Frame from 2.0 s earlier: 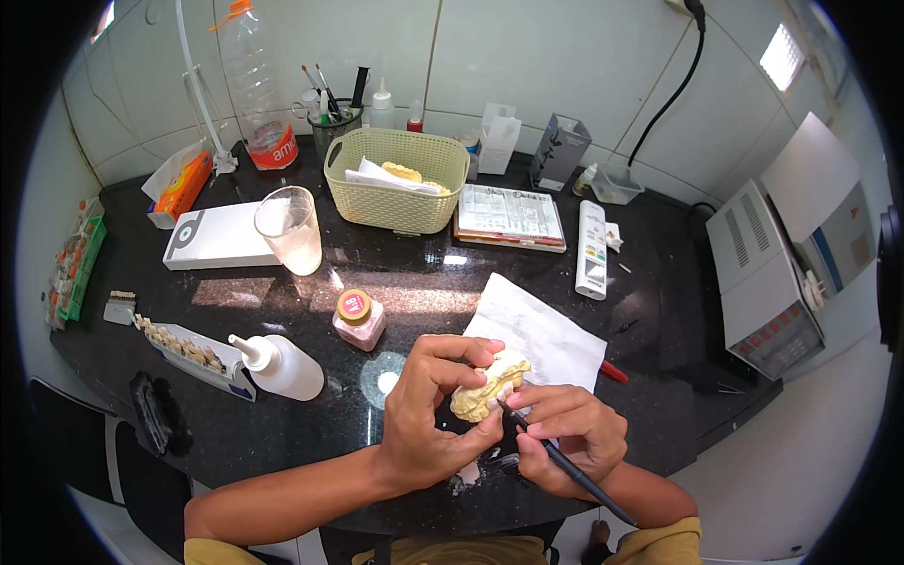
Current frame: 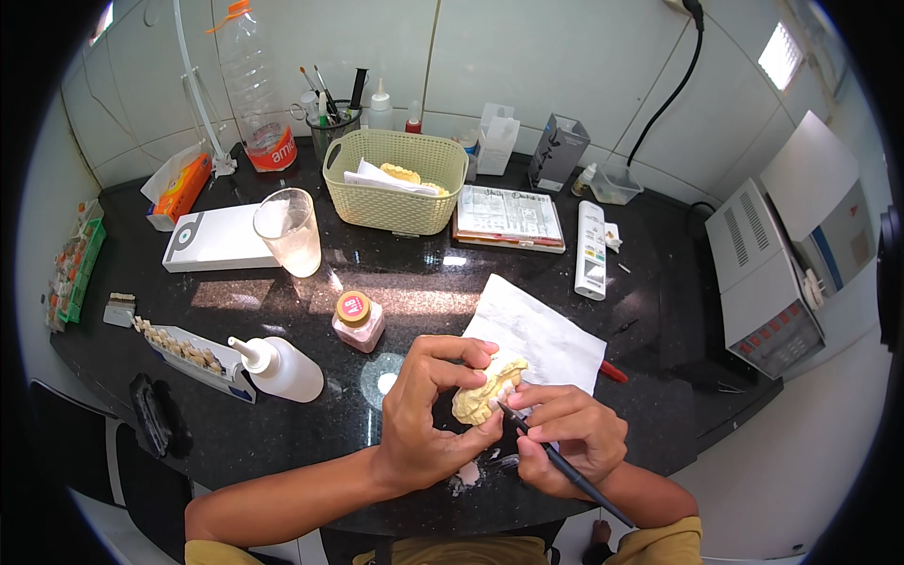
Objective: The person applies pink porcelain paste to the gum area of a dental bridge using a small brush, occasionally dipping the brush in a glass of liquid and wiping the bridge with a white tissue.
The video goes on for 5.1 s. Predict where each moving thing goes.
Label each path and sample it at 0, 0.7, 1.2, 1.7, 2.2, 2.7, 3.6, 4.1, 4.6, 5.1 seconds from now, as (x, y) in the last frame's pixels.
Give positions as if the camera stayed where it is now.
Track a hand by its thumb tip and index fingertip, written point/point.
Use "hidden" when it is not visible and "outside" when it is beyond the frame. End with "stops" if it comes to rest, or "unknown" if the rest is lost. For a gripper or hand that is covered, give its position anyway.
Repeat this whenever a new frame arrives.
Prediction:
yellow dental cast: (486, 391) (466, 370) (467, 376) (474, 383) (481, 398) (481, 395) (479, 403) (481, 400) (480, 378) (463, 330)
small black brush: hidden (615, 421) (536, 393) (593, 414) (565, 432) (556, 435) (571, 435) (573, 439) (630, 413) (647, 318)
white tissue: (538, 336) (538, 336) (519, 321) (514, 332) (489, 346) (487, 336) (500, 348) (507, 346) (541, 348) (447, 349)
small white and pink dental bridge: (500, 395) (480, 370) (484, 373) (491, 379) hidden hidden hidden hidden (493, 380) (463, 334)
left hand: (501, 409)/(477, 380) (482, 385)/(462, 354) (480, 385)/(466, 362) (487, 390)/(472, 365) (496, 402)/(483, 369) (497, 403)/(486, 372) (502, 403)/(480, 379) (505, 404)/(485, 383) (486, 389)/(474, 366) (474, 353)/(446, 302)

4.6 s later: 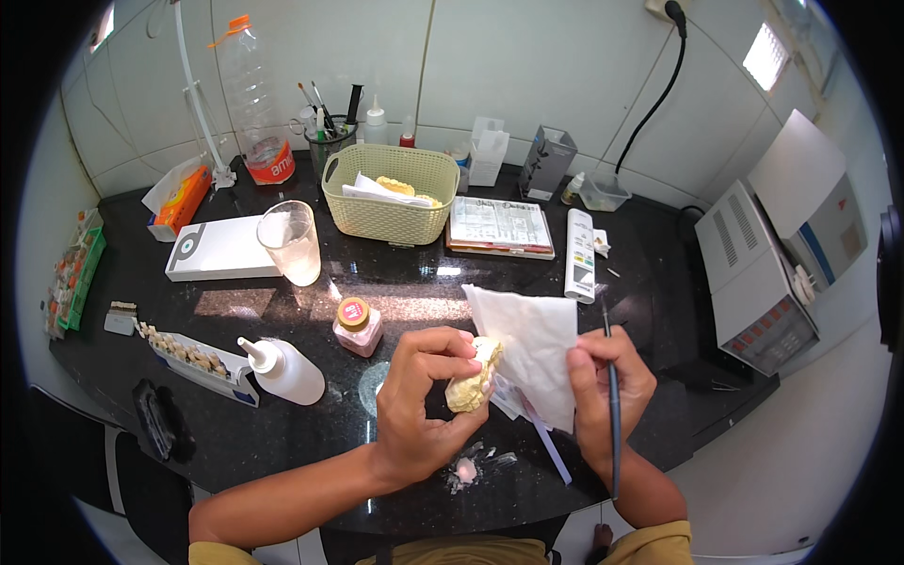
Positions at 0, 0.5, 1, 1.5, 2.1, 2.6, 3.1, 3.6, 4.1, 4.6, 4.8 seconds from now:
yellow dental cast: (473, 377) (457, 331) (494, 358) (507, 375) (505, 380) (508, 388) stops
small black brush: (613, 400) (628, 314) (521, 333) stops
white tissue: (531, 347) (442, 349) stops
silver metal scalpel: hidden (581, 410) (584, 394) (587, 379) (590, 428) (586, 443) (581, 444) stops
small white and pink dental bridge: (486, 379) (456, 336) (488, 359) (500, 383) (499, 392) (503, 403) stops
left hand: (480, 388)/(468, 364) (467, 353)/(440, 305) (491, 371)/(497, 318) (501, 389)/(517, 333) (503, 397)/(515, 343) (505, 407)/(515, 356) (506, 410)/(517, 356) (510, 408)/(518, 357) (509, 405)/(517, 348) unknown
right hand: (561, 357)/(565, 347) (567, 341)/(555, 342) (534, 398)/(547, 361) (592, 407)/(597, 382) (545, 428)/(570, 405) (535, 437)/(555, 425) (531, 431)/(552, 425) stops

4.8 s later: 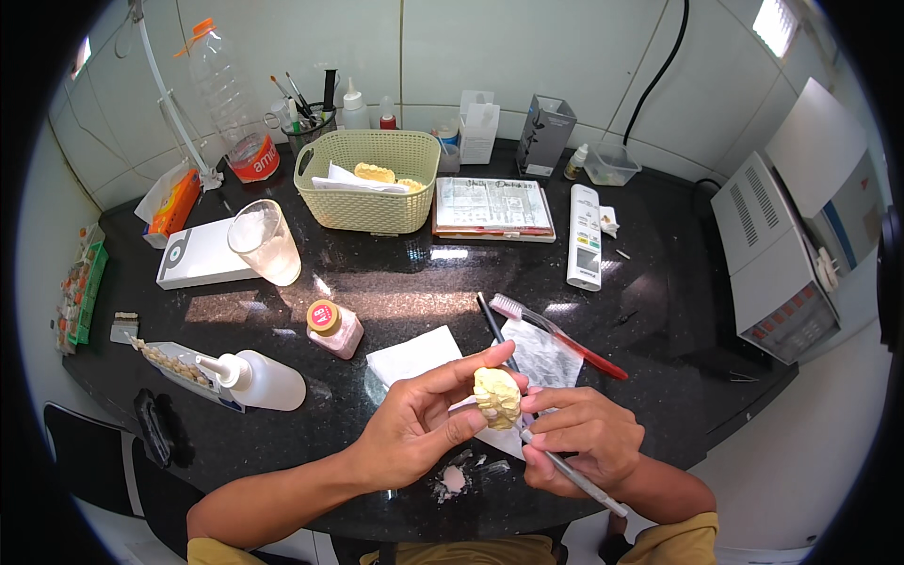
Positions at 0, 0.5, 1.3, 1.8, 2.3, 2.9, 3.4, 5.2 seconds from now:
yellow dental cast: (497, 397) (495, 401) (496, 400) (496, 397) (497, 394) (496, 396) (496, 396) (519, 400)
silver metal scalpel: (568, 469) (570, 471) (567, 470) (563, 467) (564, 462) (567, 463) (569, 469) (594, 387)
small white and pink dental bridge: (490, 412) (491, 414) (490, 413) (491, 411) (491, 408) (492, 409) (491, 411) (527, 409)
left hand: (493, 419)/(504, 345) (494, 424)/(499, 368) (495, 424)/(498, 367) (490, 420)/(504, 359) (490, 417)/(505, 350) (489, 417)/(505, 355) (490, 417)/(505, 353) (494, 408)/(504, 375)
right hand: (519, 444)/(538, 436) (527, 444)/(545, 440) (523, 442)/(539, 438) (520, 441)/(538, 434) (524, 440)/(541, 432) (524, 439)/(543, 433) (526, 441)/(541, 437) (550, 382)/(552, 353)

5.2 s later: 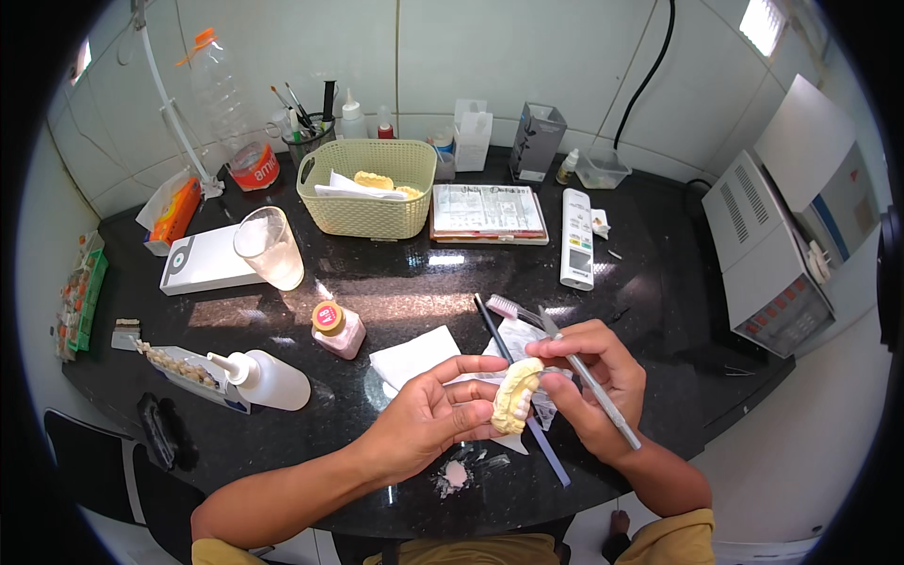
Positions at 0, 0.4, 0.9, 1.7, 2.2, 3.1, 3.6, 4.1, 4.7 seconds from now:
yellow dental cast: (516, 394) (486, 385) (479, 389) stops
silver metal scalpel: (588, 379) (585, 448) (572, 455) (570, 453) (566, 458) (556, 457) (556, 456) (565, 462) (571, 455)
small white and pink dental bridge: (524, 403) (497, 382) (491, 382) stops
left hand: (492, 402)/(501, 372) (487, 412)/(488, 356) (485, 417)/(477, 366) (488, 415)/(479, 372) (488, 418)/(471, 375) (487, 421)/(473, 383) (487, 422)/(474, 383) (487, 420)/(471, 380) (489, 417)/(473, 376)
right hand: (545, 375)/(546, 347) (537, 429)/(557, 407) (525, 431)/(542, 422) (523, 427)/(539, 419) (519, 431)/(535, 423) (516, 431)/(531, 424) (517, 431)/(530, 421) (527, 433)/(540, 425) (525, 428)/(540, 416)

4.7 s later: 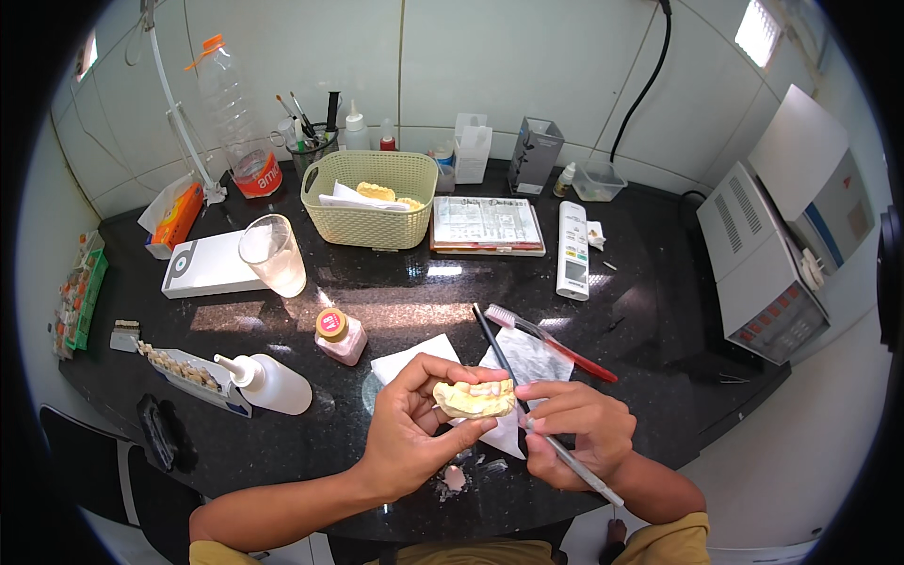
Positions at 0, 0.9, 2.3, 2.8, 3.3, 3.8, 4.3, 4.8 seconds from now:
yellow dental cast: (475, 400) (504, 386) (500, 391) (501, 390) (502, 391) (501, 391) (502, 391) (516, 383)
silver metal scalpel: (568, 458) (572, 384) (570, 411) (571, 410) (571, 409) (572, 409) (573, 409) (580, 398)
left hand: (488, 422)/(473, 382) (496, 432)/(484, 386) (476, 401)/(486, 397) (476, 401)/(487, 396) (481, 404)/(489, 396) (480, 405)/(488, 397) (481, 406)/(490, 396) (477, 399)/(486, 390)
right hand: (523, 432)/(538, 420) (523, 387)/(512, 349) (502, 419)/(512, 360) (504, 418)/(513, 359) (506, 416)/(515, 358) (506, 417)/(514, 359) (507, 417)/(515, 359) (519, 406)/(528, 348)

